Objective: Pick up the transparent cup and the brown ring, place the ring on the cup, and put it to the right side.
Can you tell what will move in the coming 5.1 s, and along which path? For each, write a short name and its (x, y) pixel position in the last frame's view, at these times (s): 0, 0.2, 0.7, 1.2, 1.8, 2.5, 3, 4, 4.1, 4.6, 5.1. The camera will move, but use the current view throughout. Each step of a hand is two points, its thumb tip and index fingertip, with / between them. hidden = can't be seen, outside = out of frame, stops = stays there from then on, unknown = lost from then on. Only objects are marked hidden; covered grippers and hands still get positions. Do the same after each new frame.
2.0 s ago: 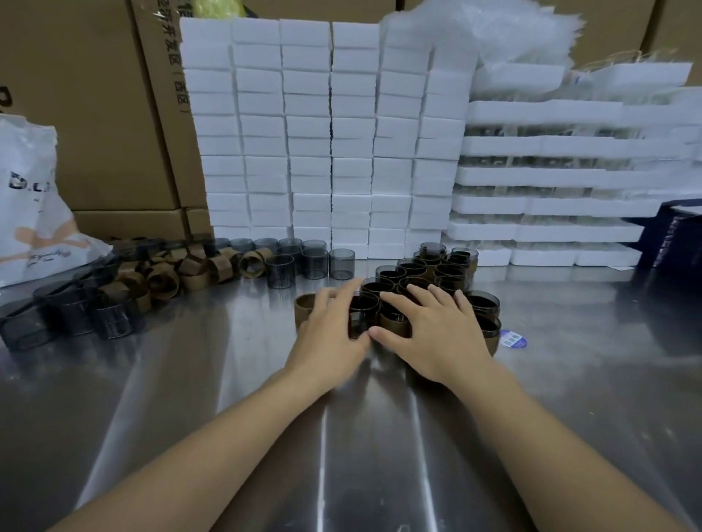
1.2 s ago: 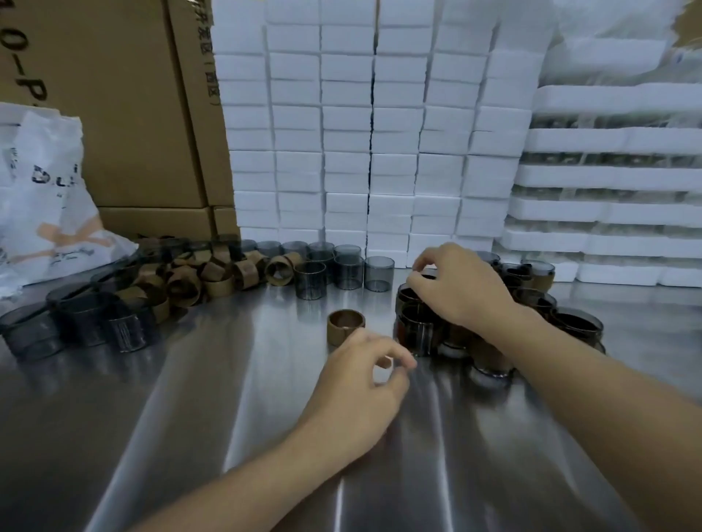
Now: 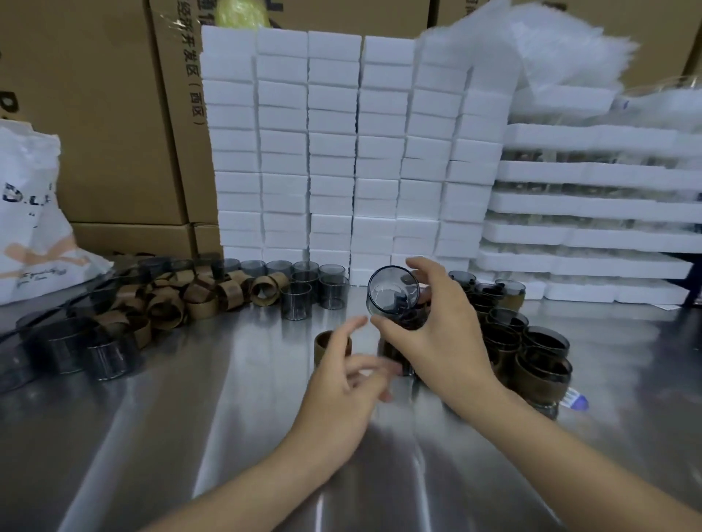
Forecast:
smoky transparent cup: (393, 292) (411, 307) (404, 342) (397, 341) (412, 330) (393, 351) (384, 337) (395, 315) (400, 324) (384, 328) (394, 331)
left hand: (381, 371)/(374, 316) (396, 391)/(380, 296) (374, 330)/(400, 343) (371, 330)/(410, 361) (413, 370)/(394, 375) (413, 369)/(390, 320) (414, 374)/(377, 297) (405, 357)/(382, 296) (409, 363)/(382, 299) (405, 375)/(411, 337) (418, 389)/(417, 300)
right hand: (375, 317)/(405, 262) (403, 341)/(421, 276) (401, 373)/(408, 310) (401, 376)/(404, 313) (404, 367)/(416, 296) (426, 371)/(395, 313) (402, 369)/(401, 301) (421, 327)/(368, 324) (410, 321)/(377, 322) (413, 328)/(369, 331) (410, 324)/(381, 323)

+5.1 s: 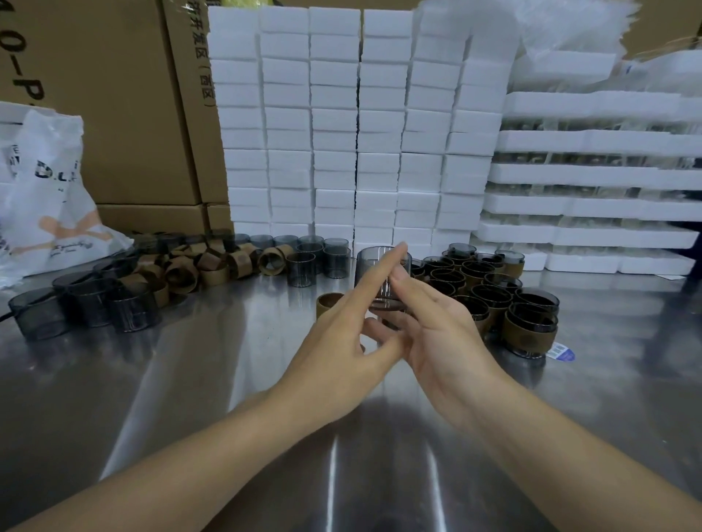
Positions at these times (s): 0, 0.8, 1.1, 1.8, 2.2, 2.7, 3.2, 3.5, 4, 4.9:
smoky transparent cup: (383, 276) (397, 301) (387, 308) (389, 310) (390, 307) (411, 299) (410, 298) (413, 302) (415, 298) (394, 307)
brown ring: (329, 305) (329, 305) (317, 323) (274, 285) stops
brown ring: hidden hidden hidden hidden hidden (360, 330) (374, 302) (380, 298) (386, 305) (396, 325)
left hand: (404, 329)/(401, 243) (318, 322)/(300, 273) (345, 327)/(354, 302) (225, 274)/(197, 250) (229, 261)/(236, 262) (362, 328)/(361, 328) (376, 329)/(372, 282) (380, 319)/(372, 274) (385, 302)/(385, 282) (380, 265)/(398, 274)
right hand: (395, 267)/(372, 271) (397, 290)/(401, 293) (383, 298)/(388, 299) (389, 298)/(393, 297) (390, 298)/(397, 293) (386, 291)/(421, 287) (393, 299)/(404, 265) (371, 317)/(407, 269) (368, 320)/(411, 274) (361, 322)/(386, 258)

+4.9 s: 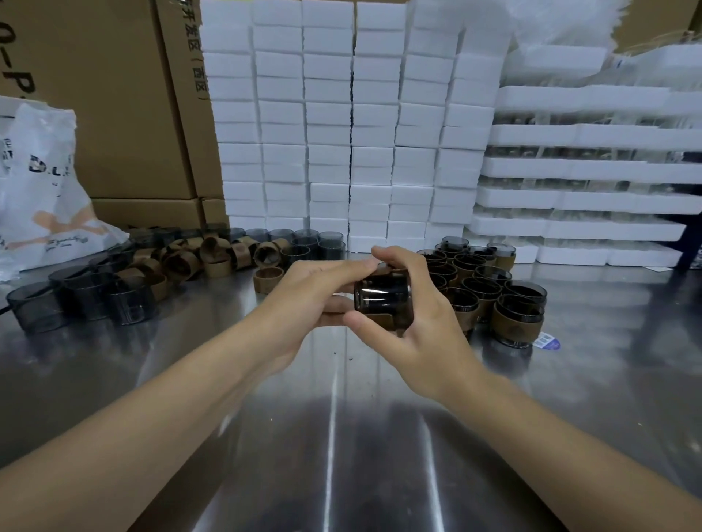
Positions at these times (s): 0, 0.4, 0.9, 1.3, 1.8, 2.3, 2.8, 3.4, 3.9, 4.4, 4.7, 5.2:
smoky transparent cup: (384, 298) (378, 294) (377, 285) (369, 284) (370, 285) (379, 277) (382, 277) (389, 287) (388, 295) (407, 315) (405, 317) (417, 316)
brown ring: (386, 316) (382, 310) (374, 293) (369, 286) (370, 288) (379, 279) (385, 278) (390, 285) (391, 298) (407, 321) (403, 325) (414, 322)
left hand: (371, 258)/(388, 267) (367, 253)/(385, 265) (366, 254)/(393, 279) (348, 262)/(402, 292) (352, 261)/(404, 285) (340, 255)/(373, 241) (348, 255)/(377, 258) (350, 256)/(383, 279) (367, 275)/(389, 270) (338, 306)/(350, 308) (319, 304)/(330, 306) (299, 281)/(298, 253)
right hand: (352, 313)/(376, 251) (352, 306)/(374, 236) (356, 318)/(385, 251) (352, 318)/(380, 241) (359, 318)/(376, 250) (375, 287)/(381, 249) (358, 284)/(382, 233) (359, 288)/(388, 262) (375, 293)/(391, 297) (395, 327)/(419, 316) (397, 327)/(409, 322) (404, 335)/(413, 304)

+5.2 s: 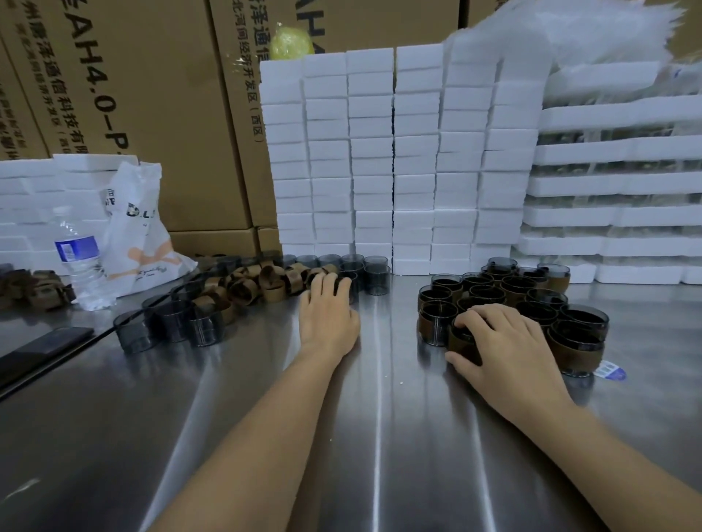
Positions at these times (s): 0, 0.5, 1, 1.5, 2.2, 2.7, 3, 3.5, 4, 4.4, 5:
smoky transparent cup: (347, 287) (373, 309) (441, 270) (425, 274) (422, 289) (419, 280) (419, 284) (428, 292) (423, 290) (419, 300) (411, 323)
left hand: (348, 306)/(347, 279) (384, 316)/(375, 310) (461, 301)/(426, 239) (407, 251)/(432, 272) (422, 272)/(436, 290) (432, 276)/(431, 285) (432, 286)/(418, 279) (431, 295)/(426, 286) (423, 290)/(419, 264) (372, 268)/(381, 255) (278, 285)/(265, 290)
right hand: (453, 361)/(461, 330) (449, 340)/(454, 317) (427, 309)/(453, 261) (423, 314)/(443, 274) (413, 325)/(449, 275) (431, 319)/(431, 258) (398, 332)/(434, 250) (428, 308)/(413, 286) (431, 297)/(409, 300) (420, 310)/(419, 300) (405, 335)/(411, 317)

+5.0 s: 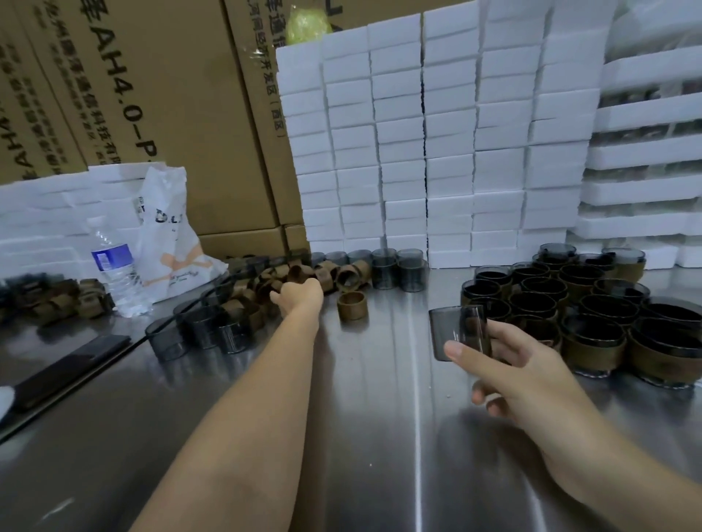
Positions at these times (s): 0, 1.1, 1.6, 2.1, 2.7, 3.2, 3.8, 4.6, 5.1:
smoky transparent cup: (460, 332) (518, 302) (521, 306) (518, 313) (503, 321) (500, 342) (504, 343) (461, 306) (460, 317)
brown ring: hidden (476, 310) (480, 314) (479, 323) (478, 329) (497, 358) (527, 338) (459, 306) (460, 317)
left hand: (306, 286)/(294, 291) (478, 334)/(461, 281) (487, 340)/(484, 289) (469, 310)/(469, 295) (449, 291)/(470, 319) (458, 300)/(495, 315) (472, 305)/(486, 325) (433, 281)/(476, 308) (436, 282)/(512, 321)
right hand: (453, 346)/(456, 321) (502, 301)/(523, 273) (461, 328)/(521, 271) (453, 337)/(510, 284) (450, 341)/(494, 294) (465, 359)/(486, 282) (504, 330)/(503, 278) (454, 349)/(479, 276) (438, 359)/(463, 283)

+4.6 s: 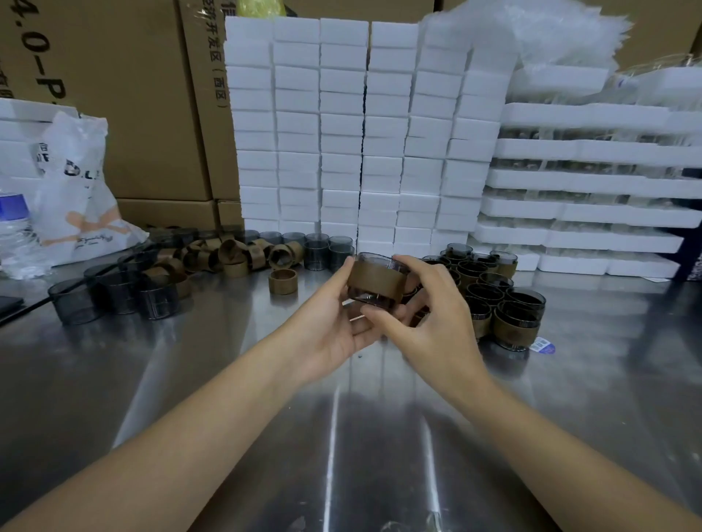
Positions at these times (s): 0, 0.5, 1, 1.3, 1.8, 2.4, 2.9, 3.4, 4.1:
smoky transparent cup: (377, 281) (376, 288) (381, 292) (382, 287) (388, 315) stops
brown ring: (376, 281) (376, 288) (380, 292) (382, 288) (386, 326) stops
left hand: (357, 258)/(389, 284) (359, 257)/(413, 292) (358, 253)/(417, 293) (358, 252)/(420, 291) (336, 272)/(363, 298) (334, 275)/(350, 298) (328, 296)/(329, 298) (253, 281)/(244, 263) (267, 271)/(277, 259)
right hand: (368, 311)/(392, 255) (354, 318)/(380, 260) (358, 319)/(385, 260) (359, 317)/(383, 259) (367, 334)/(383, 287) (393, 326)/(398, 278) (382, 341)/(365, 306) (385, 360)/(372, 339) (385, 353)/(375, 353)

